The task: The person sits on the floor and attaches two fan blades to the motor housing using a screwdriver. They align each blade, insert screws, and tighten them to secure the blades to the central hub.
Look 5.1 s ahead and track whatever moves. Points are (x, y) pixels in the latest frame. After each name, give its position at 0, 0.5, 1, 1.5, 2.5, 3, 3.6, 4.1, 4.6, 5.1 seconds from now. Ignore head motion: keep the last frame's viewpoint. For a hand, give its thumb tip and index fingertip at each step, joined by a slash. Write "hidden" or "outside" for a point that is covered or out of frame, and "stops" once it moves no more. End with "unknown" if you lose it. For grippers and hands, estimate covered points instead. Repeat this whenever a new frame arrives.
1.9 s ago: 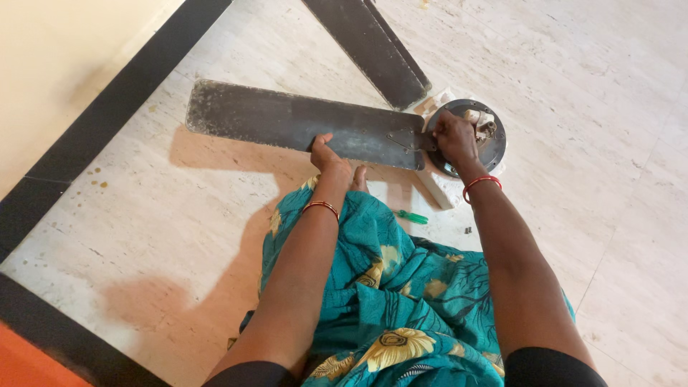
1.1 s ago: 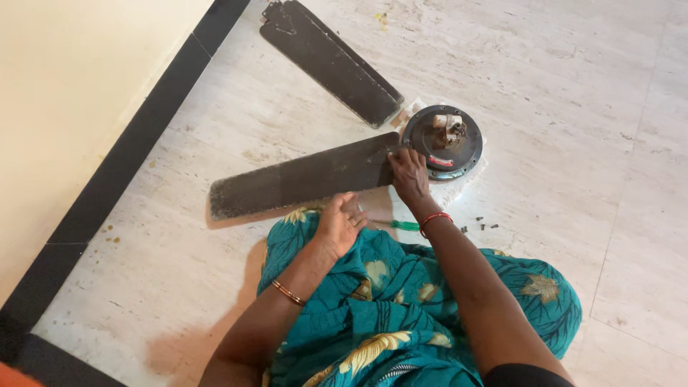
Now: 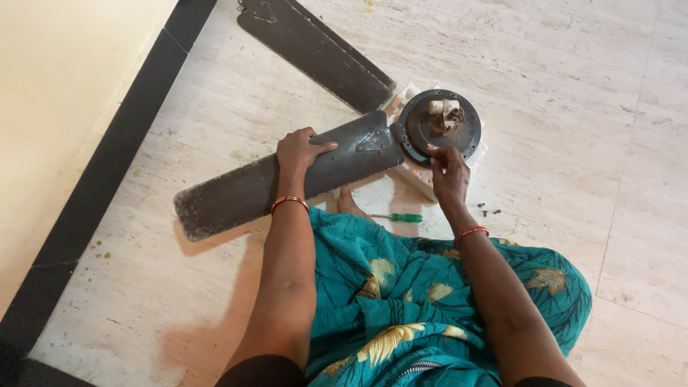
right hand: (433, 160)/(437, 154) (434, 158)/(439, 153) (416, 133)/(419, 125) (407, 127)/(407, 120) (407, 131)/(404, 126) (406, 128)/(403, 128) (402, 132)/(402, 131) (404, 135)/(399, 134) (398, 138)/(403, 133) (400, 141)/(404, 127)

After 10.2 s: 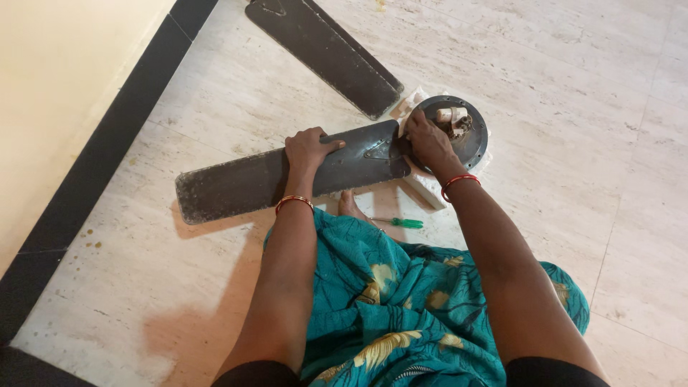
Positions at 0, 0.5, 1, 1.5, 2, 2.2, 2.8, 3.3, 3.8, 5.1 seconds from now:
right hand: (413, 134)/(409, 124) (404, 134)/(410, 123) (408, 138)/(411, 122) (407, 133)/(411, 125) (411, 136)/(411, 126) (408, 135)/(411, 126) (506, 173)/(509, 172) (467, 222)/(477, 211) (472, 222)/(468, 219) (412, 152)/(419, 146)

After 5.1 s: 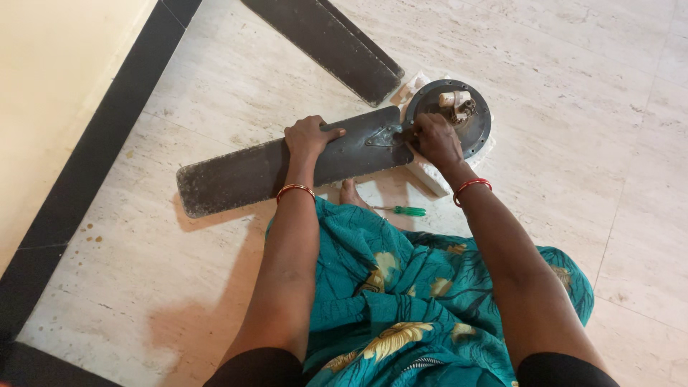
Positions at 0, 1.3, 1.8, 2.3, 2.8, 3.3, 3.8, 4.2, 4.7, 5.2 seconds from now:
right hand: (411, 136)/(418, 131) (411, 141)/(414, 138) (407, 138)/(410, 136) (406, 143)/(410, 136) (408, 141)/(404, 138) (409, 141)/(415, 134) (412, 139)/(410, 137) (411, 137)/(419, 125) (413, 144)/(420, 128) (410, 144)/(419, 132)

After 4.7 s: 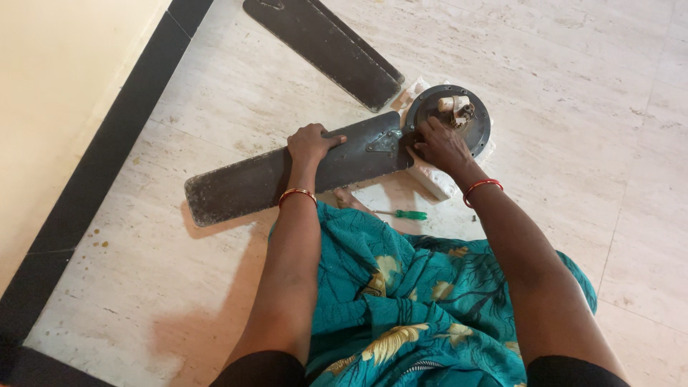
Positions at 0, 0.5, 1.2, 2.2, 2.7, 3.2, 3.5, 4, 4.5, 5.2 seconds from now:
green-handled screwdriver: (399, 214) (399, 214) (399, 214) (399, 214) (399, 214) (399, 214) (399, 214) (399, 214) (400, 216) (460, 159)
right hand: (414, 148)/(421, 132) (411, 148)/(420, 136) (411, 143)/(421, 130) (416, 146)/(420, 140) (411, 146)/(423, 134) (408, 144)/(420, 131) (410, 142)/(420, 132) (409, 144)/(423, 129) (410, 217)/(403, 207) (468, 165)/(470, 154)

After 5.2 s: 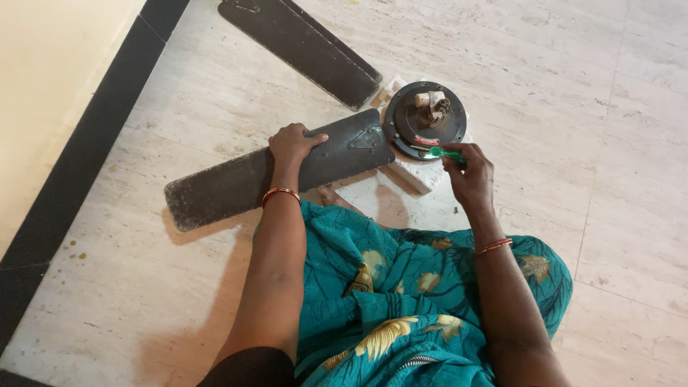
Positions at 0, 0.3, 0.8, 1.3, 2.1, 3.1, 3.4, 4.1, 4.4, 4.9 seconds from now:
green-handled screwdriver: (436, 152) (429, 138) (417, 137) (418, 136) (407, 134) (401, 127) (405, 126) stops
right hand: (445, 158)/(446, 147) (438, 144)/(436, 135) (428, 141)/(423, 132) (427, 140)/(423, 132) (417, 130)/(410, 129) (399, 114)/(415, 105) (404, 115)/(407, 104) (413, 109)/(416, 105) (413, 114)/(416, 109) (405, 112)/(410, 106)

